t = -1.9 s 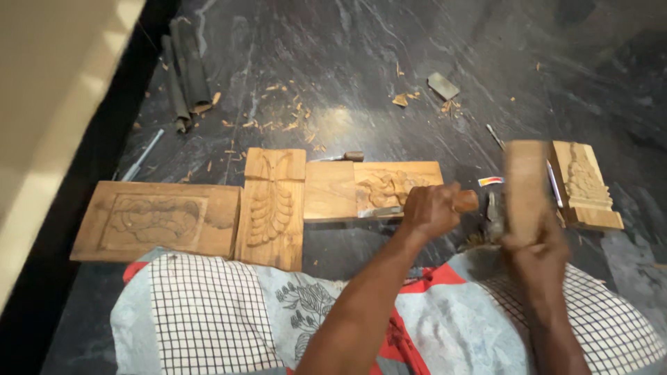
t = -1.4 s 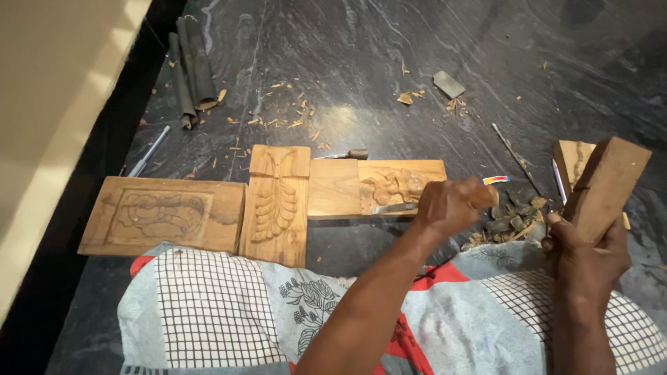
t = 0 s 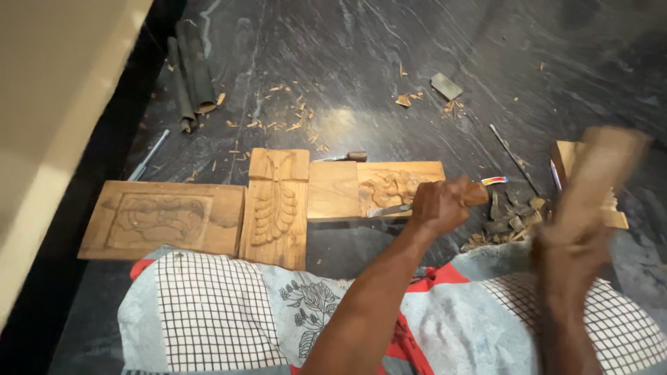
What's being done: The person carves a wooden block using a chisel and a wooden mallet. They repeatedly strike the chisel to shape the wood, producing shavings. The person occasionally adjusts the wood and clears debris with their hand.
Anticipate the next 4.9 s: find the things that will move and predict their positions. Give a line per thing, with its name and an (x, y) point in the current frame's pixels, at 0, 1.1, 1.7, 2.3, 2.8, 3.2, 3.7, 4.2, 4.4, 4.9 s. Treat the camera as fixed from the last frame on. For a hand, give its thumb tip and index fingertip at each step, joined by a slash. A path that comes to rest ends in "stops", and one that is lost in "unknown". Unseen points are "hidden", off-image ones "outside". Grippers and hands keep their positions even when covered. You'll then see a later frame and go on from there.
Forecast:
wooden block mallet: (591, 191) (520, 195) (519, 197) (553, 191) (566, 191) (576, 188) (613, 194) (504, 195) (583, 186) (608, 192)
right hand: (538, 227)/(576, 210) (502, 232)/(528, 203) (506, 230)/(532, 206) (510, 218)/(534, 206) (526, 219)/(547, 206) (528, 218)/(560, 201) (537, 221)/(572, 209) (494, 230)/(532, 198) (522, 221)/(557, 208) (533, 213)/(568, 205)

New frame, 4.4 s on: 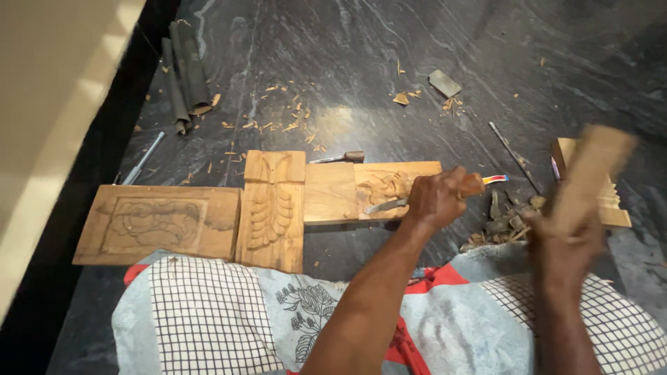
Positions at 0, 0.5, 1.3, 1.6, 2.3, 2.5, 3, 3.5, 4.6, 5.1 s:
wooden block mallet: (586, 185) (611, 191) (579, 192) (539, 185) (561, 188) (563, 185) (506, 187) (566, 175) (507, 181) (557, 177)
right hand: (523, 221)/(559, 208) (534, 213)/(570, 204) (519, 228)/(562, 207) (495, 227)/(532, 192) (516, 218)/(540, 202) (516, 216)/(540, 201) (520, 218)/(531, 196) (519, 218)/(563, 193) (488, 223)/(525, 192) (503, 215)/(539, 200)

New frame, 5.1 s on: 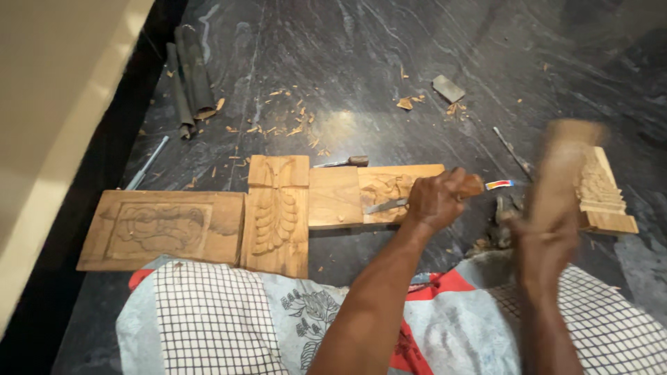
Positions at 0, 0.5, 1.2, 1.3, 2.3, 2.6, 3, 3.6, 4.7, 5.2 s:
wooden-handled flat chisel: (425, 197) (422, 198) (437, 199) (437, 204) (425, 201) (421, 205) (430, 205) (425, 204) (427, 210) (426, 192)
wooden block mallet: (560, 181) (503, 195) (533, 189) (553, 187) (540, 189) (501, 199) (606, 195) (518, 190) (549, 201) (551, 202)
left hand: (457, 193)/(459, 179) (455, 196)/(459, 181) (462, 203)/(470, 170) (470, 206)/(474, 177) (452, 196)/(456, 180) (453, 200)/(458, 180) (464, 203)/(469, 185) (457, 206)/(461, 183) (461, 209)/(464, 192) (454, 182)/(446, 171)
right hand: (506, 220)/(542, 205) (490, 231)/(525, 201) (490, 220)/(514, 204) (504, 216)/(531, 202) (499, 225)/(522, 204) (484, 238)/(521, 201) (538, 221)/(579, 207) (486, 238)/(521, 199) (502, 241)/(544, 211) (507, 244)/(546, 215)

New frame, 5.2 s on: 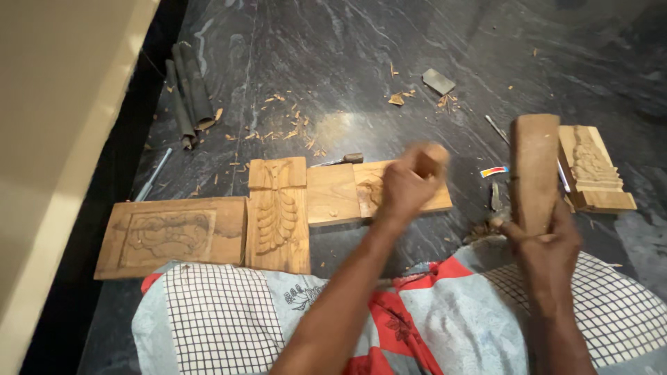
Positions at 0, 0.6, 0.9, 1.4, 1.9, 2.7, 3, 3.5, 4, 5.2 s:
wooden-handled flat chisel: (415, 177) (376, 163) (374, 164) (376, 165) (374, 163) (356, 156) (363, 154) (367, 163) (380, 170) (371, 168)
wooden block mallet: (535, 177) (540, 174) (532, 175) (531, 169) (530, 162) (463, 151) (541, 158) (616, 146) (530, 115) (535, 159)
left hand: (441, 165)/(432, 156) (408, 143)/(396, 139) (403, 146)/(398, 140) (403, 151)/(401, 145) (402, 148)/(399, 143) (372, 130)/(370, 128) (382, 128)/(382, 127) (393, 141)/(389, 143) (406, 154)/(402, 151) (395, 143)/(393, 144)
right hand: (495, 221)/(532, 190) (498, 218)/(530, 189) (493, 219)/(528, 188) (489, 217)/(535, 178) (493, 211)/(544, 173) (454, 204)/(494, 150) (491, 205)/(547, 174) (526, 198)/(596, 187) (478, 174)/(529, 130) (489, 210)/(552, 163)

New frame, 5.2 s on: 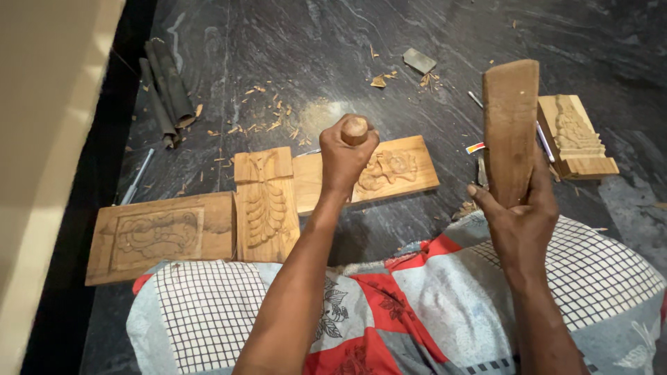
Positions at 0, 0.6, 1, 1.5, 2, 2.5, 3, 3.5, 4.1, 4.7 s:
wooden-handled flat chisel: (352, 156) (364, 170) (326, 157) (338, 149) (355, 163) (356, 134) (406, 160) stops
wooden block mallet: (511, 135) (403, 139) (428, 148) (518, 95) (383, 134) (511, 138) (571, 127) (563, 124) (498, 137) (476, 149)
left hand: (374, 130)/(372, 131) (393, 148)/(386, 143) (338, 126)/(335, 120) (358, 130)/(358, 125) (381, 144)/(376, 135) (385, 116)/(370, 94) (450, 149)/(438, 138) (450, 145)/(435, 142) (443, 153)/(438, 146) (437, 152)/(437, 144)
right hand: (470, 189)/(528, 138) (437, 181)/(453, 114) (432, 201)/(463, 139) (459, 166)/(540, 106) (414, 182)/(428, 118) (475, 173)/(494, 165) (520, 162)/(537, 162) (516, 160)/(535, 158) (476, 184)/(506, 147) (470, 188)/(498, 154)

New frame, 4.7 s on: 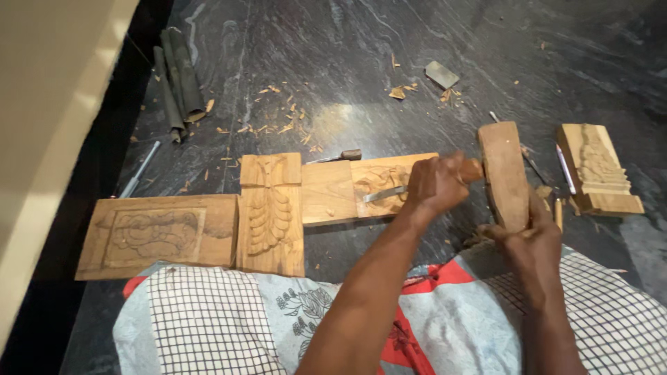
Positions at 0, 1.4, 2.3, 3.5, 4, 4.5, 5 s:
wooden block mallet: (505, 178) (566, 176) (518, 173) (569, 161) (501, 175) (513, 167) (602, 161)
left hand: (460, 174)/(460, 166) (453, 172)/(454, 160) (446, 171)/(446, 160) (455, 165)/(455, 157) (455, 170)/(456, 160) (452, 171)/(450, 163) (465, 165)/(470, 159)
right hand: (495, 219)/(530, 186) (507, 205)/(533, 195) (478, 216)/(507, 182) (506, 198)/(541, 178) (487, 213)/(527, 179) (485, 210)/(518, 173) (537, 195)/(582, 184)

